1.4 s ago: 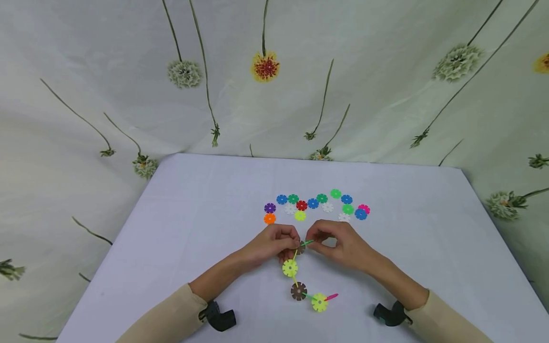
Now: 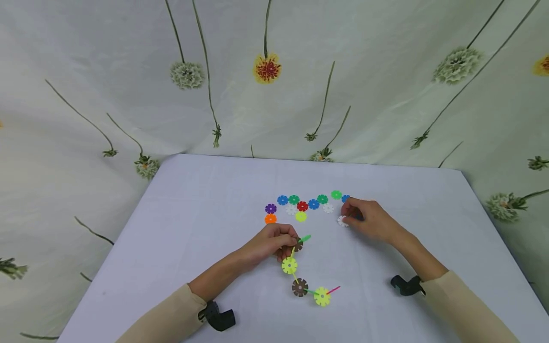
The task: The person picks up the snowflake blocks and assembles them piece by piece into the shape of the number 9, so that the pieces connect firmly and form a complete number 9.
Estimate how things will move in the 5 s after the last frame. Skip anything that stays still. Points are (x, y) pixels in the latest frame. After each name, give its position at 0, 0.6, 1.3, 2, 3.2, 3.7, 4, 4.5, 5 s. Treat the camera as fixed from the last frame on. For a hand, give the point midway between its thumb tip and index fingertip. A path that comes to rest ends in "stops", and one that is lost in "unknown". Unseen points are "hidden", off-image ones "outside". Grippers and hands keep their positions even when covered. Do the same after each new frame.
chain of interlocked snowflake blocks: (294, 276) (295, 277) (294, 278) (298, 279) (289, 292) (285, 292) (286, 293) (291, 290) (293, 290)
white snowflake block: (343, 221) (318, 234) (315, 238) (317, 238) (292, 248) (288, 247) (289, 248) (294, 245) (295, 245)
yellow snowflake block: (301, 216) (301, 216) (301, 216) (301, 216) (301, 216) (300, 217) (302, 220) (307, 226) (305, 238)
right hand: (331, 219) (308, 228) (304, 232) (307, 234) (296, 220) (289, 217) (292, 217) (299, 226) (300, 238)

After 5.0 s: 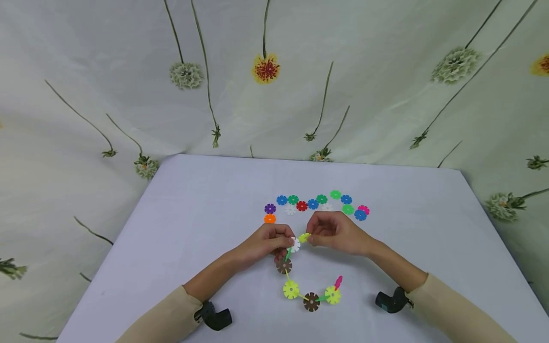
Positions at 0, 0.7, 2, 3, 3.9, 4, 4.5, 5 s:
chain of interlocked snowflake blocks: (292, 290) (289, 288) (292, 288) (292, 288) (291, 290) (293, 290) (301, 301) (301, 308)
white snowflake block: (294, 245) (295, 245) (295, 244) (295, 244) (295, 247) (297, 247) (295, 257) (289, 265)
yellow snowflake block: (304, 238) (302, 241) (302, 239) (303, 240) (303, 243) (304, 244) (304, 251) (298, 255)
blue snowflake block: (360, 215) (360, 215) (360, 215) (327, 231) (313, 239) (314, 240) (310, 244) (306, 248)
right hand: (298, 237) (296, 244) (350, 216) (318, 227) (304, 235) (305, 237) (302, 239) (303, 233)

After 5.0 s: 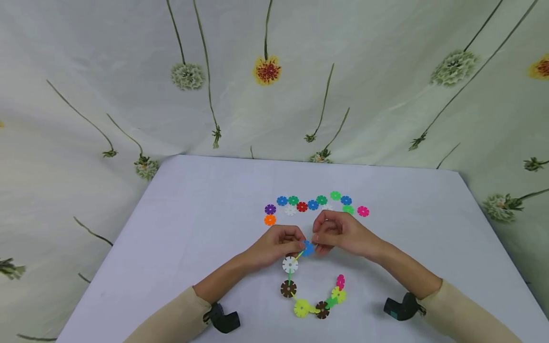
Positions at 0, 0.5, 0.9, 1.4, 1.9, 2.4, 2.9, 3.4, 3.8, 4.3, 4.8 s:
blue snowflake block: (307, 248) (296, 245) (299, 245) (299, 244) (300, 244) (300, 247) (300, 249) (301, 252) (302, 249) (300, 244) (298, 242)
light green snowflake block: (348, 210) (348, 210) (347, 209) (340, 216) (316, 241) (308, 245) (307, 246) (306, 249) (311, 246) (310, 239) (308, 239)
right hand: (304, 234) (337, 210) (338, 209) (330, 212) (310, 240) (302, 246) (300, 248) (300, 251) (309, 239) (317, 209) (317, 208)

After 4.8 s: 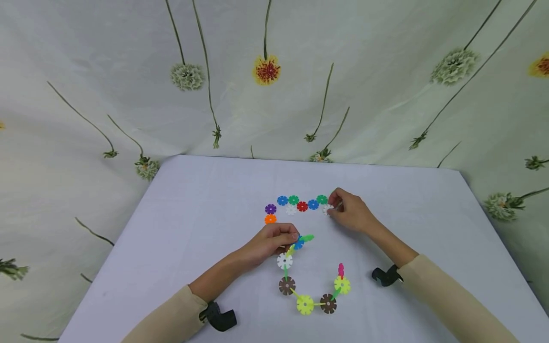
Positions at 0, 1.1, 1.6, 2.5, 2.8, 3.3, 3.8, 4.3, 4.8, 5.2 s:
chain of interlocked snowflake blocks: (305, 305) (305, 302) (304, 301) (305, 309) (314, 307) (319, 315) (315, 315) (324, 302) (326, 305) (331, 308)
white snowflake block: (285, 261) (282, 260) (282, 261) (284, 269) (288, 279) (286, 288) (282, 288) (288, 287) stops
yellow snowflake block: (291, 251) (288, 249) (288, 251) (290, 258) (292, 268) (287, 277) (283, 277) (287, 276) stops
blue snowflake block: (298, 242) (296, 242) (295, 244) (296, 250) (294, 256) (288, 264) (283, 264) (285, 263) stops
light green snowflake block: (308, 238) (306, 238) (303, 240) (304, 246) (302, 249) (294, 256) (291, 255) (291, 253) stops
white snowflake block: (327, 209) (317, 235) (313, 237) (314, 241) (311, 241) (302, 246) (298, 246) (295, 242) (297, 241) (302, 243)
red snowflake block: (302, 206) (302, 206) (302, 206) (302, 206) (302, 206) (302, 206) (302, 206) (301, 205) (309, 226) (312, 235)
right hand: (317, 207) (306, 230) (302, 233) (303, 236) (305, 235) (300, 223) (293, 206) (292, 207) (302, 226) (304, 237)

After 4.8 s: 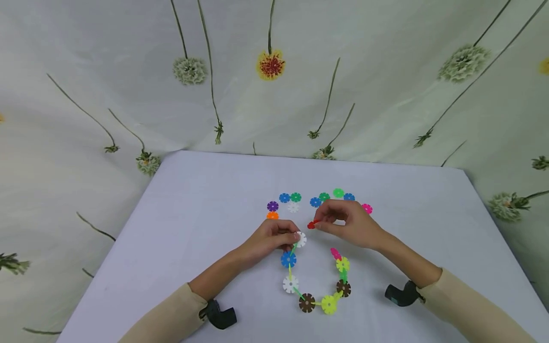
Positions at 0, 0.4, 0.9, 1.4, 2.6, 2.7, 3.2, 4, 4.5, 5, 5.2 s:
chain of interlocked snowflake blocks: (329, 304) (333, 306) (334, 318) (332, 310) (324, 307) (324, 307) (328, 308) (327, 309) (336, 301) stops
white snowflake block: (291, 284) (295, 286) (294, 294) (292, 291) (285, 286) (285, 285) (288, 286) (287, 287) (296, 285) (304, 300) (304, 301)
yellow snowflake block: (290, 272) (293, 274) (294, 282) (292, 279) (283, 274) (284, 274) (287, 273) (287, 274) (292, 275) (301, 289) (300, 291)
blue snowflake block: (288, 259) (292, 261) (293, 269) (290, 266) (282, 261) (283, 261) (287, 261) (286, 262) (290, 262) (295, 277) (294, 279)
light green snowflake block: (294, 249) (298, 251) (298, 258) (295, 255) (288, 251) (288, 251) (292, 250) (290, 251) (294, 252) (298, 265) (296, 267)
white snowflake block: (300, 239) (304, 241) (305, 249) (300, 245) (295, 242) (295, 242) (299, 242) (298, 243) (301, 242) (298, 253) (296, 254)
red snowflake block: (312, 225) (315, 234) (314, 244) (309, 241) (303, 236) (303, 236) (307, 236) (307, 238) (309, 237) (306, 244) (305, 246)
blue snowflake block: (315, 202) (315, 202) (315, 202) (315, 202) (319, 208) (321, 214) (321, 233) (317, 233) (316, 234) (314, 238) (313, 239)
left hand: (289, 237) (292, 239) (294, 246) (290, 243) (285, 240) (285, 239) (288, 240) (287, 240) (290, 240) (297, 236) (300, 236)
right hand: (305, 225) (307, 236) (304, 244) (303, 233) (309, 206) (311, 210) (311, 226) (307, 228) (308, 233) (304, 232) (304, 229)

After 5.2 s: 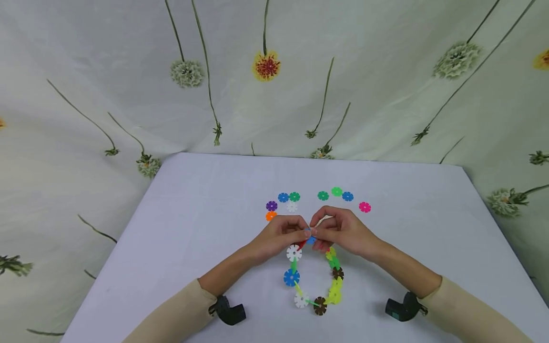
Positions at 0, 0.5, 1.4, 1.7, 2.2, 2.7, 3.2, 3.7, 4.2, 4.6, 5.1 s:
chain of interlocked snowflake blocks: (335, 296) (325, 294) (320, 295) (319, 294) (322, 294) (323, 294) (323, 293) (325, 293) (326, 294) (327, 293) (330, 292)
white snowflake block: (302, 299) (288, 296) (281, 294) (280, 293) (283, 295) (285, 297) (283, 298) (285, 299) (287, 300) (287, 301) (292, 304)
yellow snowflake block: (298, 289) (284, 286) (276, 284) (276, 283) (278, 283) (280, 285) (278, 288) (280, 288) (281, 290) (281, 291) (285, 294)
blue snowflake block: (292, 277) (279, 274) (273, 272) (272, 272) (275, 273) (275, 275) (273, 278) (275, 278) (276, 280) (276, 281) (279, 285)
light green snowflake block: (294, 266) (280, 262) (276, 262) (276, 262) (278, 263) (278, 264) (275, 267) (277, 267) (278, 269) (279, 271) (281, 274)
white snowflake block: (294, 252) (281, 250) (279, 251) (278, 252) (280, 252) (278, 253) (277, 257) (278, 257) (279, 258) (280, 260) (282, 262)
red snowflake block: (302, 244) (288, 242) (286, 244) (285, 245) (287, 244) (284, 244) (284, 249) (285, 248) (285, 250) stops
blue snowflake block: (311, 237) (297, 234) (296, 238) (294, 238) (295, 238) (293, 238) (292, 244) (293, 242) (293, 244) (294, 246) (296, 249)
dark green snowflake block: (323, 195) (323, 195) (322, 197) (321, 205) (306, 233) (301, 236) (309, 235) (303, 240) (308, 235) stops
left hand: (298, 235) (287, 233) (284, 236) (283, 237) (283, 237) (281, 237) (280, 241) (281, 241) (281, 243) (282, 245) (284, 247)
right hand: (301, 228) (309, 247) (311, 198) (310, 204) (299, 234) (295, 240) (300, 235) (295, 241) (300, 237) (301, 247) (300, 252)

